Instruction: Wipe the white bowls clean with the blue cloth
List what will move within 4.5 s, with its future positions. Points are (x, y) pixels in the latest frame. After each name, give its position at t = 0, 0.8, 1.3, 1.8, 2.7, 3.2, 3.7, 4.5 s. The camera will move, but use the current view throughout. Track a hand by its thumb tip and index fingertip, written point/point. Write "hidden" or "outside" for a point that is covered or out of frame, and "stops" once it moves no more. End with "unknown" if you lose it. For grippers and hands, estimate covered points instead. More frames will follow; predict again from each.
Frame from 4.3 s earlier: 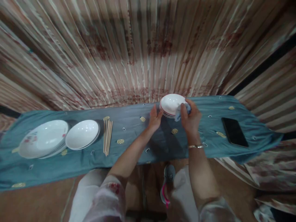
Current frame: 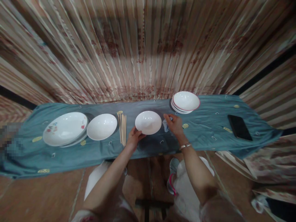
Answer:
blue cloth: (166, 125) (150, 122) (145, 126) (145, 116) (156, 126) (143, 126) (142, 120) (155, 120)
right hand: (164, 115)/(164, 120) (156, 122)/(149, 117) (147, 130)/(141, 125) (149, 123)/(143, 115) (156, 130)/(157, 134) (145, 132)/(137, 128) (144, 126)/(138, 119) (161, 120)/(157, 115)

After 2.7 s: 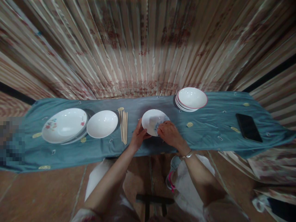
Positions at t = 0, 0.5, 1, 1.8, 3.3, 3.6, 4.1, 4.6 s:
blue cloth: (158, 124) (145, 124) (144, 118) (157, 118) (143, 128) (145, 123) (153, 126) (146, 126)
right hand: (158, 129)/(159, 133) (147, 131)/(139, 126) (146, 124)/(139, 116) (164, 118)/(159, 113) (144, 125)/(142, 123) (148, 119)/(146, 118) (157, 124)/(156, 126) (149, 128)/(143, 122)

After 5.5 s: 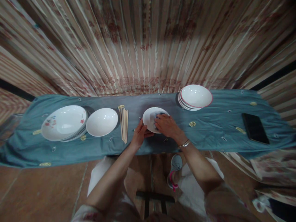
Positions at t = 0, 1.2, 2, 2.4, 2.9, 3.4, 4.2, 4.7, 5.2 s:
blue cloth: (157, 121) (156, 116) (150, 123) (151, 116) (160, 118) (161, 128) (151, 122) (156, 121) (156, 124)
white bowl with red flower pattern: (156, 120) (157, 120) (158, 120) (159, 121) (158, 120) (158, 120) (162, 122) stops
left hand: (149, 125)/(145, 117) (148, 125)/(145, 117) (150, 124)/(146, 116) (152, 125)/(148, 116) (151, 124)/(148, 116) (151, 125)/(148, 116) (153, 125)/(154, 119) (159, 134)/(153, 116) (158, 132)/(152, 116)
right hand: (155, 123)/(155, 123) (153, 125)/(149, 118) (151, 124)/(144, 120) (155, 116)/(150, 109) (167, 116)/(164, 115) (166, 129)/(163, 128) (153, 122)/(152, 122) (157, 117)/(155, 115) (160, 125)/(158, 121)

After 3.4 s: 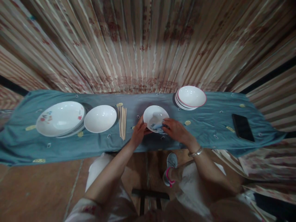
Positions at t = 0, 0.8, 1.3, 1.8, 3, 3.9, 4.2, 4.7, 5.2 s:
blue cloth: (158, 126) (149, 120) (154, 119) (154, 122) (157, 112) (158, 126) (154, 128) (150, 126) (156, 124)
left hand: (149, 122)/(146, 114) (151, 123)/(151, 117) (156, 131)/(151, 115) (156, 129)/(150, 114) (156, 131)/(151, 115) (156, 129)/(149, 114) (154, 125)/(149, 114) (148, 121)/(149, 116) (152, 124)/(149, 114)
right hand: (163, 127)/(160, 126) (151, 120)/(150, 120) (155, 116)/(152, 113) (157, 123)/(155, 119) (163, 108)/(159, 105) (164, 127)/(160, 128) (155, 129)/(150, 124) (150, 125)/(148, 125) (159, 130)/(156, 131)

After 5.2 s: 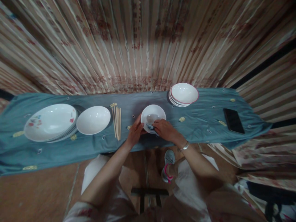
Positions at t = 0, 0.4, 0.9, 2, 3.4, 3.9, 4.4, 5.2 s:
blue cloth: (151, 122) (146, 123) (150, 117) (152, 115) (163, 109) (168, 104) (164, 103) (144, 108)
white bowl with red flower pattern: (154, 118) (154, 118) (152, 117) (152, 118) (148, 117) (148, 116) (145, 112) (142, 114)
left hand: (146, 122)/(143, 113) (147, 122)/(144, 114) (146, 121)/(142, 113) (147, 123)/(144, 114) (145, 123)/(138, 114) (148, 132)/(152, 127) (143, 114)/(142, 114) (138, 114)/(138, 114)
right hand: (154, 128)/(152, 129) (150, 126)/(144, 124) (152, 117)/(149, 117) (155, 112)/(153, 112) (164, 108)/(164, 111) (169, 103)/(169, 107) (164, 102)/(164, 106) (147, 109)/(144, 101)

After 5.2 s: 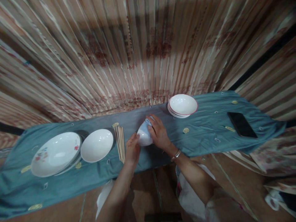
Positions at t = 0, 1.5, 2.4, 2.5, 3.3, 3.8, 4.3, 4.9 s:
blue cloth: (147, 126) (156, 127) (149, 125) (146, 128) (153, 124) (155, 124) (157, 122) (146, 130)
right hand: (149, 127)/(146, 118) (158, 122)/(153, 120) (150, 126)/(146, 118) (146, 130)/(142, 120) (153, 125)/(150, 119) (156, 123)/(152, 119) (155, 125)/(152, 116) (145, 135)/(141, 122)

